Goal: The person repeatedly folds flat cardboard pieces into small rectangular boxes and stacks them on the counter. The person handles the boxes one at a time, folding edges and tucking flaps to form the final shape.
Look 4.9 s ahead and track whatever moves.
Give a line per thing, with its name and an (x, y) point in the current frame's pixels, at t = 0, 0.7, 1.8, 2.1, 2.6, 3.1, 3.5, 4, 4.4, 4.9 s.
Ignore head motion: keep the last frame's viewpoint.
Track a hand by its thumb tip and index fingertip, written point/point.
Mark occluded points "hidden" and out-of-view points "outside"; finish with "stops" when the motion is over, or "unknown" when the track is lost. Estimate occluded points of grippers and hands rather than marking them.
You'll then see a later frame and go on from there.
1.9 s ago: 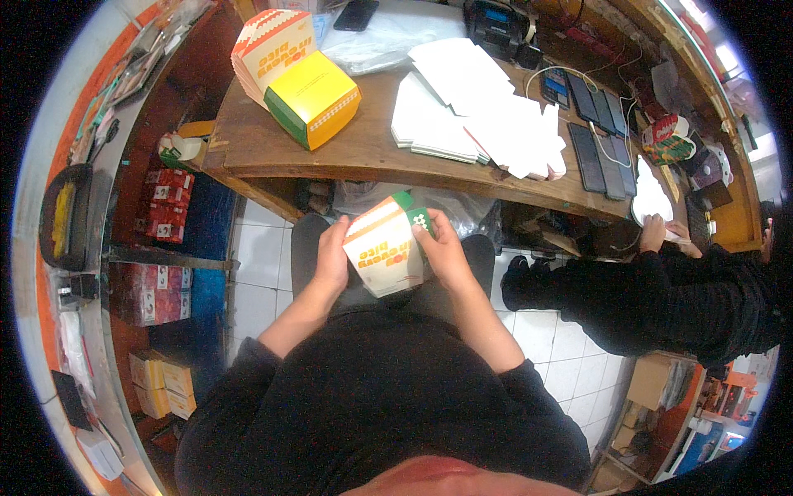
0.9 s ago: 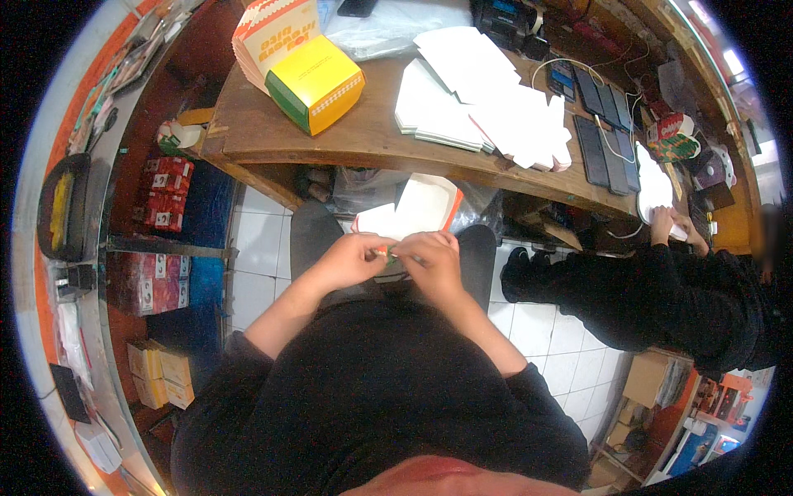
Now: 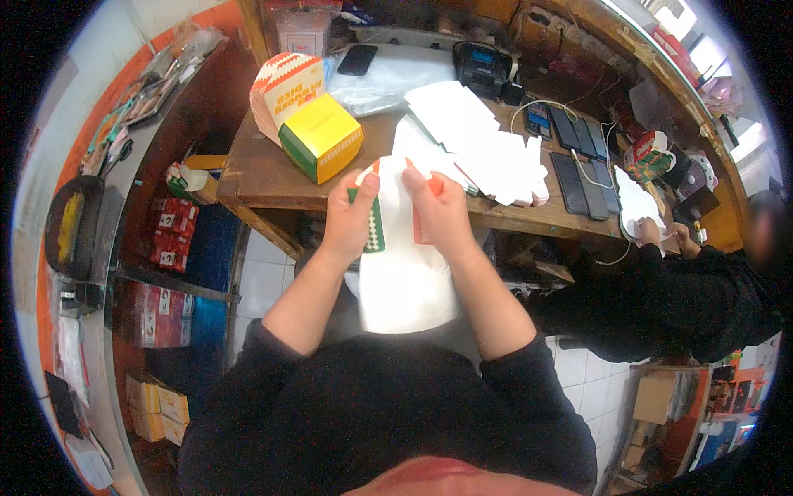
yellow, green and orange cardboard box: (399, 248) (401, 220) (309, 106) (303, 118) (315, 122) stops
yellow, green and orange cardboard box: (475, 139) (475, 139) (475, 139) (475, 139) (484, 129) (440, 232) (397, 256) (396, 275) (397, 278) (373, 261)
left hand: (370, 174)/(382, 172) (385, 201)/(382, 197) (278, 206)/(260, 180) (279, 223)/(266, 201) (301, 222)/(291, 199) (367, 252)/(355, 208) (385, 258)/(382, 252) (392, 291)/(396, 274) (374, 295)/(372, 289) (369, 257)/(370, 258)
right hand: (413, 170)/(402, 182) (421, 205)/(431, 180) (317, 142)/(327, 102) (311, 158)/(314, 117) (448, 130)/(452, 126) (448, 250)/(438, 231) (407, 263)/(408, 256) (401, 279)/(398, 269) (406, 257)/(411, 233) (391, 264)/(394, 258)

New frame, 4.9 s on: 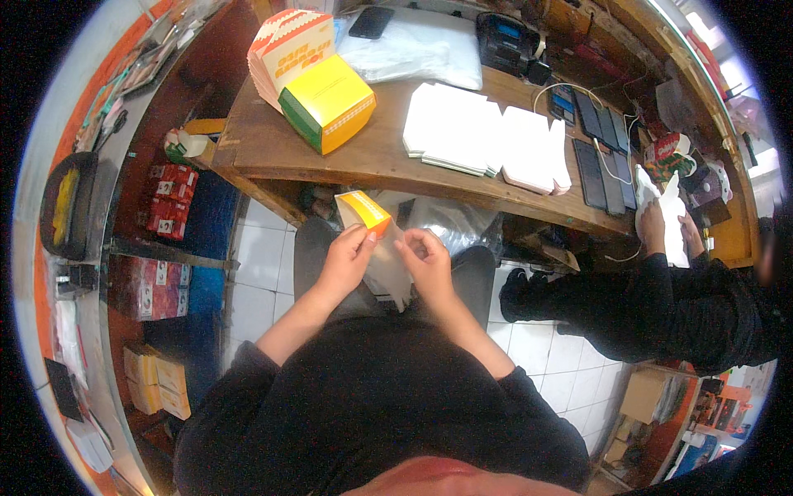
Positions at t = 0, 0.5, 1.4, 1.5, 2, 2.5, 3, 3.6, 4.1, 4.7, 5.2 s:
yellow, green and orange cardboard box: (379, 242) (398, 234) (395, 272) (395, 270) (394, 264) (396, 246) (377, 263) (363, 236) (362, 242) (358, 232) (399, 271)
left hand: (374, 235)/(375, 236) (395, 244)/(397, 233) (384, 271)/(381, 267) (384, 271)/(381, 268) (385, 279)/(388, 273) (384, 282)/(387, 282) (398, 244)/(407, 250) (405, 256)/(400, 253) (399, 250)/(393, 245) (395, 243)/(395, 246) (385, 234)/(397, 239)
right hand: (397, 244)/(400, 237) (397, 251)/(399, 252) (419, 270)/(418, 262) (415, 268)/(412, 259) (400, 287)/(398, 286) (440, 246)/(447, 239) (422, 265)/(423, 259) (409, 250)/(408, 255) (411, 254)/(413, 260) (399, 260)/(398, 250) (414, 242)/(406, 231)

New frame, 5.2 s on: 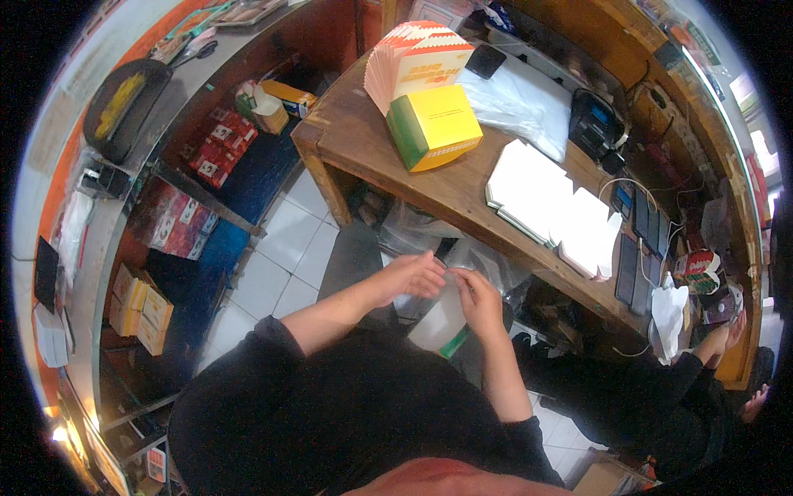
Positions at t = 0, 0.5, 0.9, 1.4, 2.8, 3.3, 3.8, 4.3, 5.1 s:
yellow, green and orange cardboard box: (439, 304) (430, 278) (432, 279) (421, 264) (448, 292) (445, 290) (447, 300) (461, 287) (468, 235)
left hand: (435, 265)/(442, 272) (432, 276)/(433, 275) (431, 275)/(436, 267) (443, 279)/(445, 274) (429, 313)/(439, 314) (426, 321)/(435, 315) (422, 321)/(413, 312) (459, 220)/(460, 217) (457, 223)/(455, 222)
right hand: (458, 281)/(455, 269) (452, 281)/(456, 283) (444, 293)/(448, 293) (447, 280)/(446, 282) (438, 314)/(438, 312) (436, 317)/(434, 310) (440, 294)/(452, 264) (501, 228)/(489, 224) (498, 233)/(514, 211)

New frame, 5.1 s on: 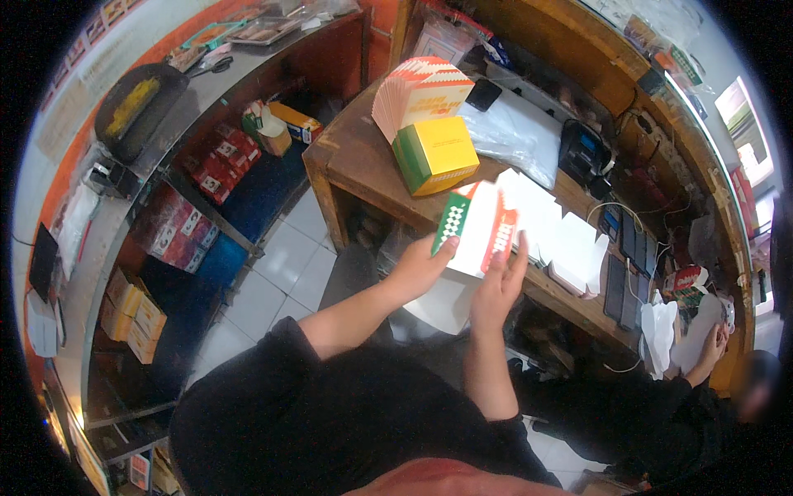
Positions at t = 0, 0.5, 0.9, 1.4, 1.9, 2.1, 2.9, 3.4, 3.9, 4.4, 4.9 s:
yellow, green and orange cardboard box: (465, 254) (443, 263) (496, 170) (425, 128) (435, 137) stops
yellow, green and orange cardboard box: (551, 232) (551, 232) (551, 232) (551, 232) (551, 232) (553, 231) (448, 304) (442, 306) (422, 278) (427, 289) (436, 284)
left hand: (455, 243)/(452, 243) (434, 226)/(437, 221) (394, 189)/(389, 155) (352, 204)/(355, 191) (379, 219)/(384, 206) (393, 221)/(396, 206) (437, 313)/(448, 297) (434, 321)/(433, 311) (419, 281)/(423, 274) (420, 282)/(421, 277) (431, 296)/(435, 291)
right hand: (493, 252)/(507, 233) (491, 281)/(531, 241) (453, 220)/(508, 191) (409, 158)/(429, 126) (505, 250)/(514, 222) (526, 235)/(525, 226) (457, 318)/(456, 311) (446, 308)/(450, 293) (421, 311)/(431, 290) (432, 302)/(434, 297) (432, 309)/(441, 292)

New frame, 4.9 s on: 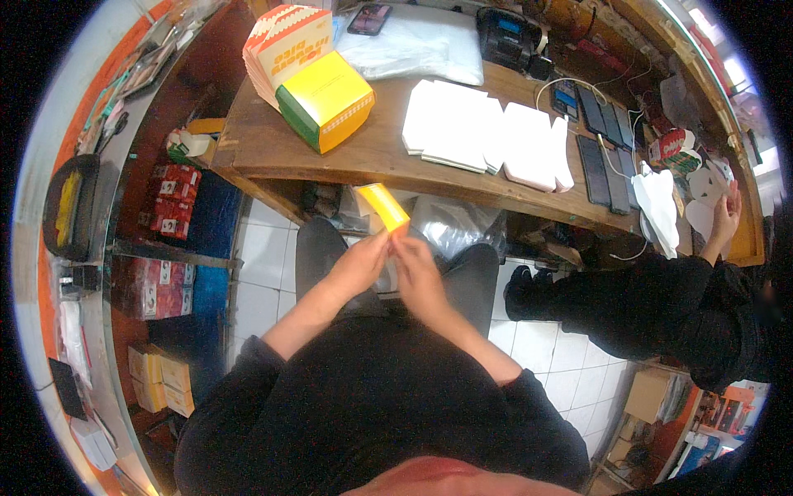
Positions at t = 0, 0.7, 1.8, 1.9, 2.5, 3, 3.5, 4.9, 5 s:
yellow, green and orange cardboard box: (387, 232) (407, 274) (389, 256) (401, 254) (380, 257) (378, 244) (370, 237) (379, 251) (379, 249)
left hand: (389, 246)/(393, 238) (394, 277)/(394, 270) (387, 284)/(387, 287) (388, 291)/(390, 293) (399, 247)/(401, 254) (397, 256)/(393, 258) (388, 254)/(394, 234) (384, 237)/(387, 230) (382, 237)/(385, 225)
right hand: (393, 260)/(394, 238) (440, 273)/(445, 265) (424, 259)/(426, 247) (438, 260)/(443, 247) (424, 249)/(426, 245) (402, 255)/(404, 261) (395, 270)/(390, 247) (404, 244)/(410, 244) (398, 249)/(404, 248)

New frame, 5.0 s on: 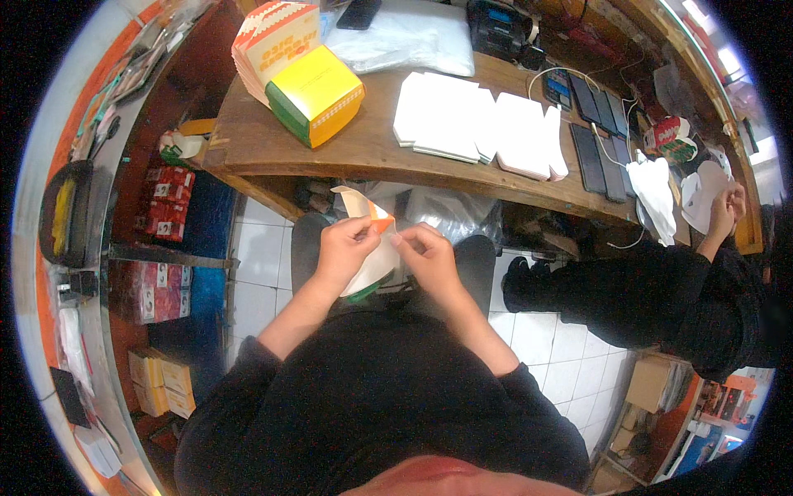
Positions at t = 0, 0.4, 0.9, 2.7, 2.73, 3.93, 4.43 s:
yellow, green and orange cardboard box: (372, 242) (358, 232) (332, 252) (390, 242) (388, 243) (386, 257) (400, 216)
left hand: (376, 230)/(378, 218) (386, 238)/(387, 227) (293, 243)/(310, 247) (366, 259)/(365, 263) (367, 259)/(367, 264) (369, 278)/(356, 275) (372, 141)/(381, 122)
right hand: (392, 242)/(399, 241) (387, 239)/(390, 242) (377, 84)/(380, 81) (389, 265)/(386, 256) (390, 266)/(386, 257) (382, 257)/(376, 236) (426, 121)/(410, 124)

